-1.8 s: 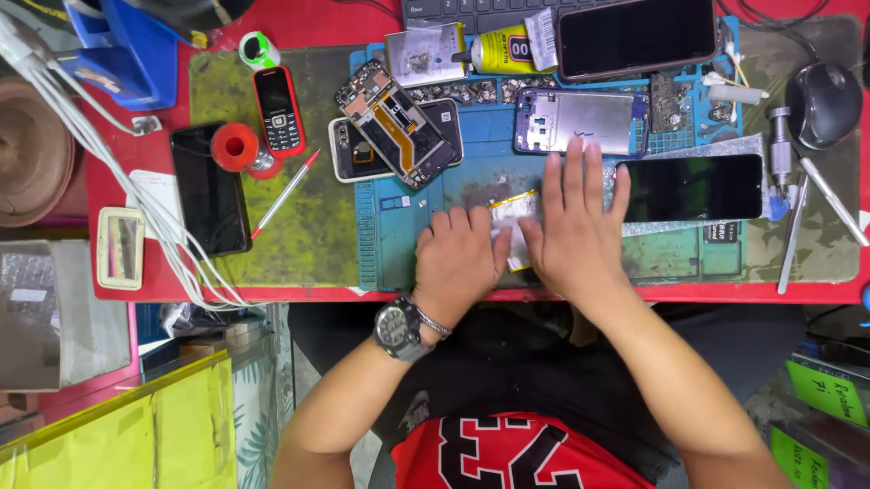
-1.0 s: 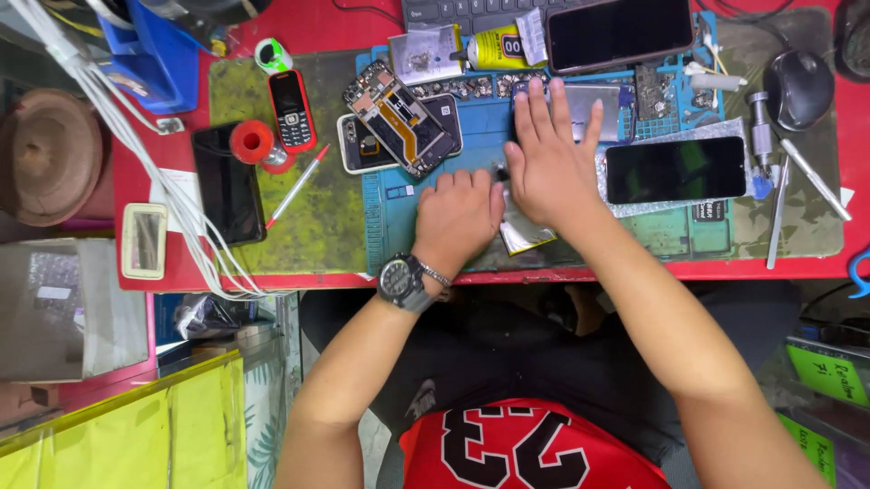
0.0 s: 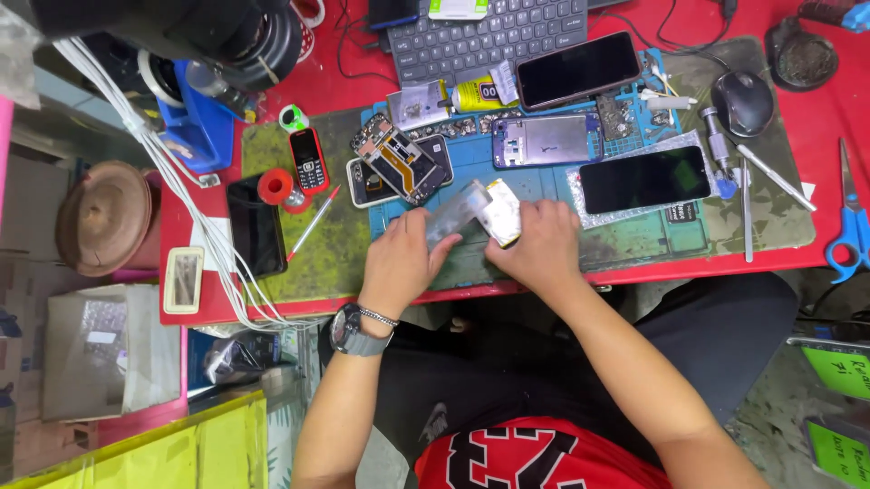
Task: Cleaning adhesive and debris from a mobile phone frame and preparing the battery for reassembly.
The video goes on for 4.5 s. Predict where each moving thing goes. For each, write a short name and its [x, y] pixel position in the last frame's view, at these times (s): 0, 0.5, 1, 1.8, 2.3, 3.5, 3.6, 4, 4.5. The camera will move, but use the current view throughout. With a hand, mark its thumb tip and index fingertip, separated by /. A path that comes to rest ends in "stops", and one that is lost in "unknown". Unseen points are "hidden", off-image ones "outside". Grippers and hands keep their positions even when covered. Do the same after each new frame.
clear spray bottle with black nozzle: [450, 217] [478, 226] [488, 216] [497, 223] [499, 220] [488, 186] [491, 198] [488, 210] [482, 219]
left hand: [460, 242]/[425, 218] [482, 247]/[458, 219] [484, 211]/[466, 216] [490, 220]/[473, 223] [493, 218]/[476, 224] [477, 183]/[464, 202] [482, 197]/[469, 219] [478, 202]/[465, 221] [475, 215]/[462, 230]
right hand: [493, 242]/[522, 212] [511, 232]/[503, 205] [507, 227]/[503, 201] [517, 233]/[511, 207] [518, 227]/[513, 201] [505, 196]/[495, 171] [510, 206]/[499, 185] [508, 213]/[500, 192] [505, 224]/[496, 201]

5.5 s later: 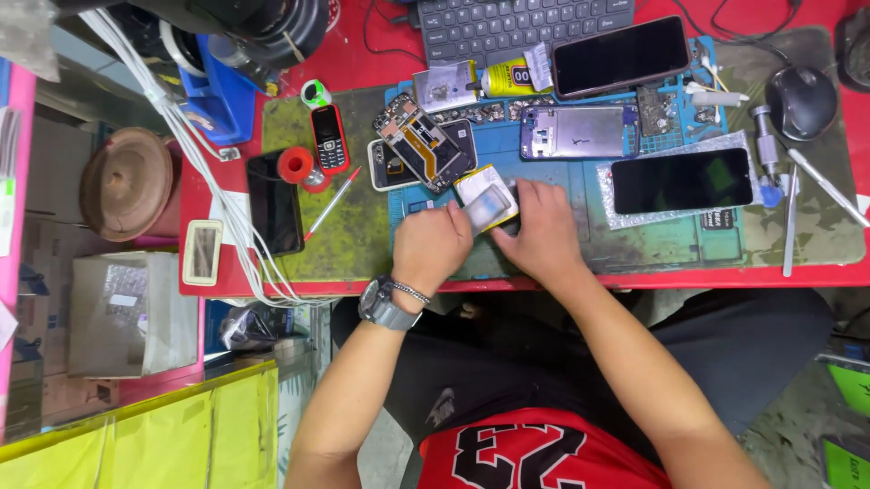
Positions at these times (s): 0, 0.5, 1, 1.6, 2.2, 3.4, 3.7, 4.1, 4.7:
silver phone battery with yellow edges: [485, 198] [503, 192] [526, 201] [520, 190] stops
clear spray bottle with black nozzle: [476, 213] [467, 204] [465, 211] [505, 218] [506, 213] [495, 187] [507, 205] [504, 218] [519, 225]
left hand: [455, 207]/[447, 235] [439, 195]/[439, 227] [440, 206]/[435, 234] [493, 213]/[479, 220] [492, 201]/[474, 210] [481, 157]/[463, 165] [498, 198]/[481, 203] [506, 231]/[483, 213] [529, 244]/[501, 239]
right hand: [498, 232]/[517, 181] [518, 217]/[521, 181] [538, 229]/[546, 181] [524, 229]/[517, 204] [521, 223]/[517, 196] [505, 162]/[507, 164] [522, 203]/[517, 187] [526, 223]/[521, 206] [529, 219]/[533, 222]

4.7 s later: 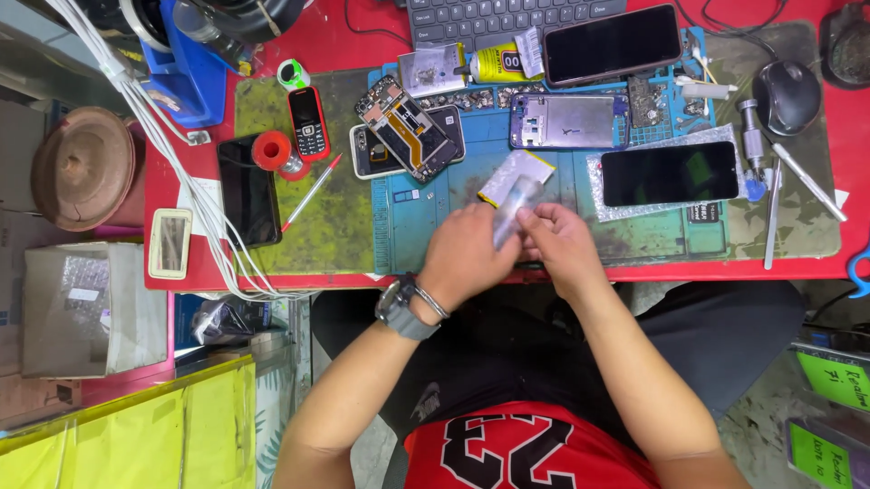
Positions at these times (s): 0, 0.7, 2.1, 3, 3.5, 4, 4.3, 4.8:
silver phone battery with yellow edges: [517, 181] [510, 191] [501, 175] [498, 181] [502, 181] [509, 184] [513, 164] [514, 192]
clear spray bottle with black nozzle: [510, 216] [567, 230] [524, 208] [512, 171] [513, 219] [585, 244] [607, 267] [597, 259]
left hand: [521, 236]/[491, 231] [498, 225]/[500, 222] [498, 209]/[489, 214] [488, 216]/[493, 214] [489, 217]/[482, 205] [531, 221]/[499, 197] [494, 192]/[493, 184] [497, 206]/[490, 167]
right hand: [520, 210]/[523, 213] [571, 211]/[568, 213] [522, 224]/[541, 190] [514, 187]/[525, 147] [520, 238]/[526, 200] [567, 256]/[590, 219] [590, 277]/[611, 242] [581, 269]/[602, 233]

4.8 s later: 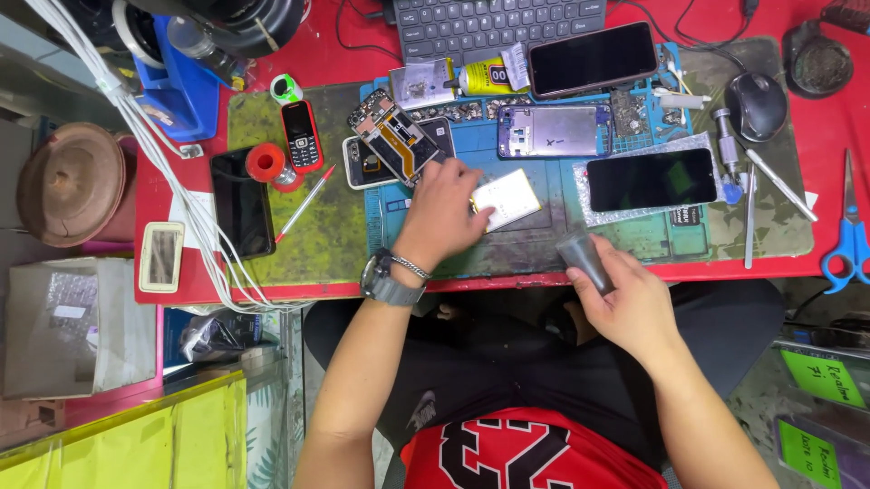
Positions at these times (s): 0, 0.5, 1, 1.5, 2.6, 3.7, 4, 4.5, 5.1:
silver phone battery with yellow edges: [506, 200] [500, 202] [499, 199] [496, 202] [501, 209] [510, 203] [516, 206] [516, 215] [480, 196]
clear spray bottle with black nozzle: [587, 264] [528, 204] [498, 202] [491, 197] [488, 172] [564, 213] [587, 217] [589, 220] [525, 214]
left hand: [490, 214]/[482, 177] [505, 235]/[480, 188] [494, 226]/[475, 193] [488, 244]/[472, 200] [516, 239]/[479, 212] [523, 243]/[485, 204] [505, 241]/[497, 190] [518, 247]/[520, 199] [484, 253]/[486, 223]
right hand: [572, 274]/[591, 239] [521, 215]/[545, 183] [496, 218]/[511, 182] [490, 212]/[506, 178] [493, 184]/[498, 149] [557, 232]/[567, 195] [579, 232]/[590, 193] [581, 235]/[593, 197] [522, 228]/[522, 191]

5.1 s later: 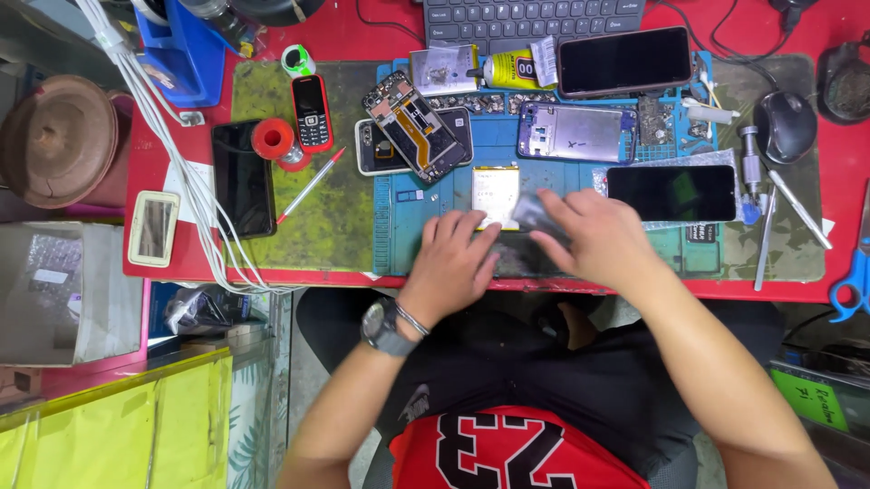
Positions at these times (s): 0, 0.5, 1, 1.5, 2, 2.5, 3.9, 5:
clear spray bottle with black nozzle: [541, 220] [489, 172] [508, 221] [493, 168] [495, 217] [476, 190] [564, 336] [326, 172]
left hand: [495, 256]/[500, 225] [501, 258]/[494, 223] [500, 265]/[489, 235] [500, 262]/[490, 231] [498, 265]/[484, 242] [497, 264]/[483, 242] [478, 321]/[486, 322] [357, 186]/[333, 168]
right hand: [536, 235]/[541, 196] [490, 186]/[490, 150] [508, 239]/[512, 205] [496, 183]/[500, 147] [497, 238]/[497, 204] [478, 206]/[480, 170] [575, 368]/[559, 317] [569, 232]/[567, 219]

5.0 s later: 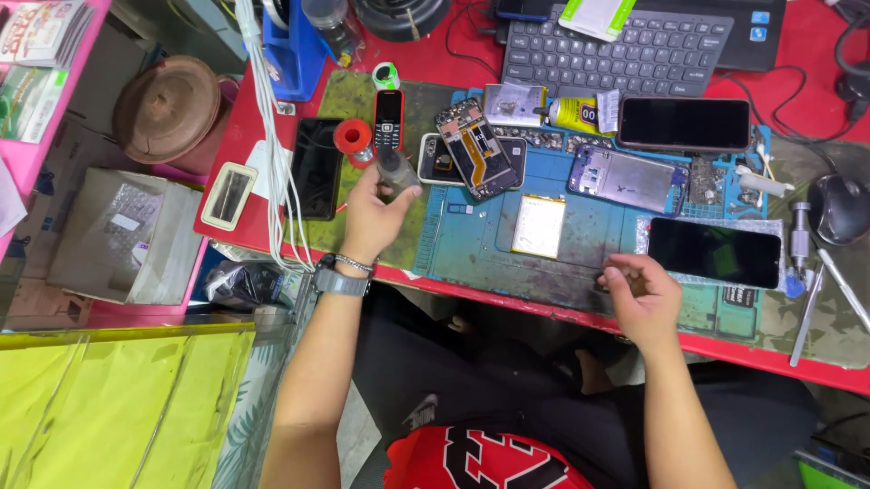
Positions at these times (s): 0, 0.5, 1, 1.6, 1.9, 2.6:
silver phone battery with yellow edges: [538, 225] [538, 225] [543, 223] [527, 233] [545, 227] [575, 263]
left hand: [421, 189]/[404, 170] [509, 259]/[495, 253] [564, 243]/[532, 214] [518, 244]/[532, 224] [521, 227]/[541, 210] [551, 249]/[568, 243]
right hand: [610, 271]/[610, 258] [625, 264]/[620, 258] outside/[820, 316] [595, 381]/[603, 398] [568, 432]/[570, 398] [575, 280]/[576, 271]

